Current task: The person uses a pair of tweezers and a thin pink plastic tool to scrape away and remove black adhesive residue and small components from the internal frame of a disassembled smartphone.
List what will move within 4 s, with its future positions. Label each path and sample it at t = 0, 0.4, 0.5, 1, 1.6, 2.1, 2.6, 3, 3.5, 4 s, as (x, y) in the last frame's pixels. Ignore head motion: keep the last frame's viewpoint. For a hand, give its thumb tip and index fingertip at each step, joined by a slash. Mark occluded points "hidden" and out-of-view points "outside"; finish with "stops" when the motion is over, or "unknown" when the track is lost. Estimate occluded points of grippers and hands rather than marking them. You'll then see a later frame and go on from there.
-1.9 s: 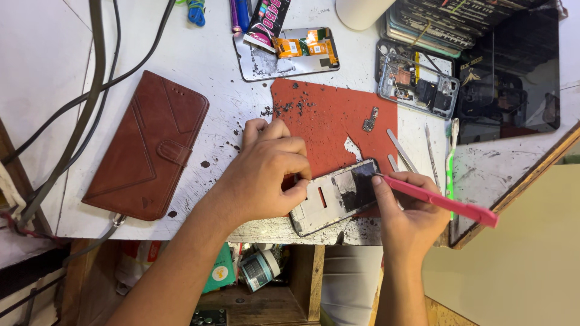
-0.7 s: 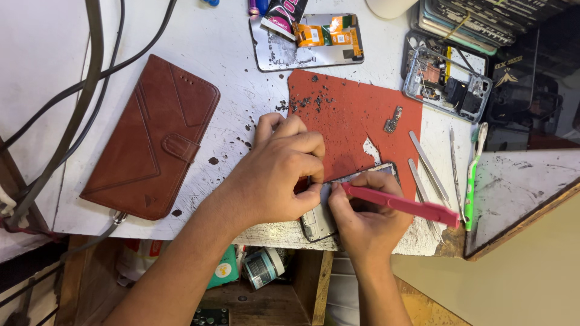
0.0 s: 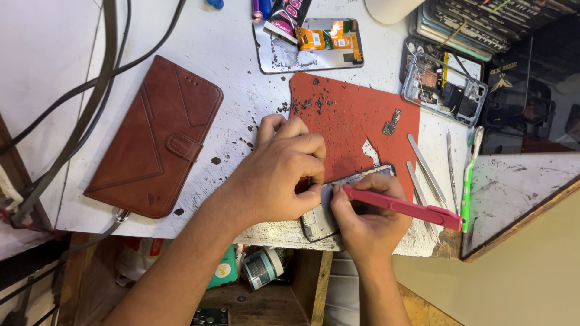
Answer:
pink plastic utility knife: (401, 206) (399, 202) (393, 202) (398, 198) (397, 195) (418, 207) (409, 222) (408, 196) (415, 184) (432, 183)
left hand: (314, 193)/(306, 191) (315, 193)/(305, 191) (315, 193)/(306, 191) (314, 193)/(306, 191) (313, 193)/(304, 191) (314, 194)/(304, 192) (330, 194)/(327, 184) (333, 173)/(313, 172) (334, 175)/(307, 184) (324, 184)/(316, 181)

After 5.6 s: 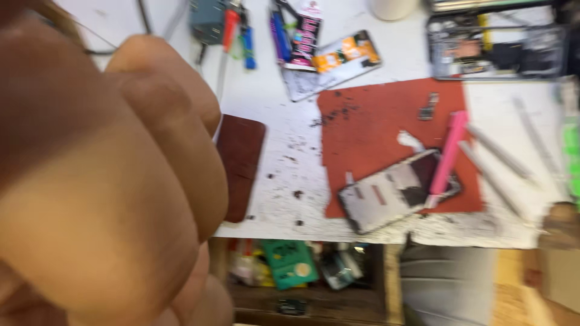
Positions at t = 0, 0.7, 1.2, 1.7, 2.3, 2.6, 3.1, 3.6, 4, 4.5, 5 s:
pink plastic utility knife: (448, 156) (448, 156) (448, 156) (422, 130) (430, 159) (426, 172) (400, 162) (389, 157) (381, 166) (378, 167) (376, 170)
left hand: (144, 125)/(137, 106) (209, 121)/(197, 101) (327, 165)/(327, 152) (331, 174)/(334, 167) (338, 181)/(339, 169) (338, 177)/(336, 172) (330, 179)/(329, 177) (328, 180)/(328, 179) (327, 181)/(324, 180) stops

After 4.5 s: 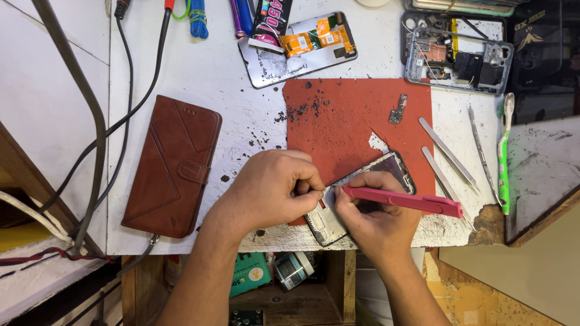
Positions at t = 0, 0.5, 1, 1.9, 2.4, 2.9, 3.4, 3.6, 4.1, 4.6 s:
pink plastic utility knife: (399, 199) (399, 203) (399, 197) (419, 209) (407, 192) (400, 188) (406, 197) (401, 198) stops
left hand: (317, 196)/(313, 194) (316, 198)/(312, 195) (314, 199)/(310, 197) (330, 200)/(335, 173) (321, 187)/(324, 172) (319, 193)/(316, 191) stops
right hand: (339, 192)/(354, 185) (343, 188)/(355, 185) (339, 190)/(360, 180) (357, 197)/(363, 187) (347, 191)/(361, 183) (343, 190)/(357, 182) stops

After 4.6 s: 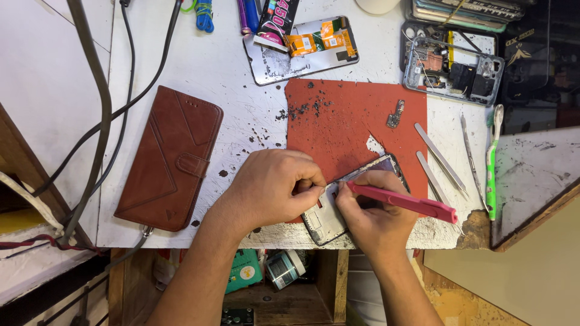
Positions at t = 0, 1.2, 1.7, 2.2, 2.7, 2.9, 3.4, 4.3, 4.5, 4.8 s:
pink plastic utility knife: (399, 200) (400, 199) (404, 198) (404, 199) (443, 201) (471, 190) (409, 189) (399, 194) stops
right hand: (342, 186)/(357, 185) (342, 186)/(359, 183) (345, 185)/(361, 183) (347, 183)/(361, 183) (374, 184)/(394, 180) (399, 173)/(418, 175) (349, 191)/(366, 182) (340, 187)/(358, 182) (344, 180)/(360, 181) (340, 185)/(357, 180)

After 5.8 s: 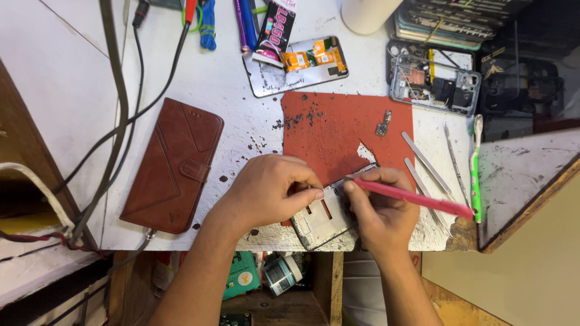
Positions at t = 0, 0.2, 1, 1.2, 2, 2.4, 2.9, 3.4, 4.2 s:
pink plastic utility knife: (410, 197) (345, 225) (330, 128) (322, 120) (308, 106) (309, 101) (302, 103) (300, 112) (300, 115)
metal tweezers: (424, 192) (424, 192) (434, 178) (445, 150) (358, 67) (362, 73) (353, 68) (341, 86) (333, 87)
left hand: (316, 198)/(312, 196) (322, 190)/(310, 195) (316, 151)/(327, 139) (315, 148)/(324, 134) (293, 132)/(304, 115) (297, 129)/(309, 113) (288, 132)/(298, 114) (290, 142)/(301, 114) (290, 144)/(302, 116)
right hand: (349, 184)/(365, 177) (365, 183)/(373, 177) (444, 195)/(447, 182) (450, 169)/(452, 155) (372, 71)/(354, 59) (374, 68)/(357, 61) (360, 78)/(347, 72) (353, 83)/(336, 82) (345, 84)/(333, 89)

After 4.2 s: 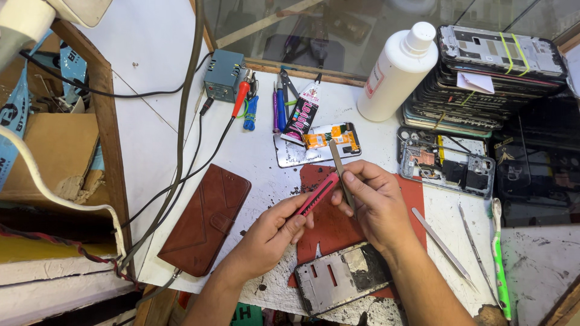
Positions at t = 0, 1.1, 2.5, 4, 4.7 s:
pink plastic utility knife: (315, 197) (315, 197) (324, 192) (373, 274) (377, 308)
metal tweezers: (343, 176) (343, 181) (469, 234) (459, 249) (459, 249)
left hand: (305, 219)/(318, 198) (306, 220)/(317, 198) (314, 210)/(317, 192) (358, 294)/(359, 285) outside/(370, 322)
right hand: (350, 174)/(340, 178) (348, 175)/(338, 194) (478, 246)/(485, 232) (370, 289)/(371, 269) (383, 312)/(385, 297)

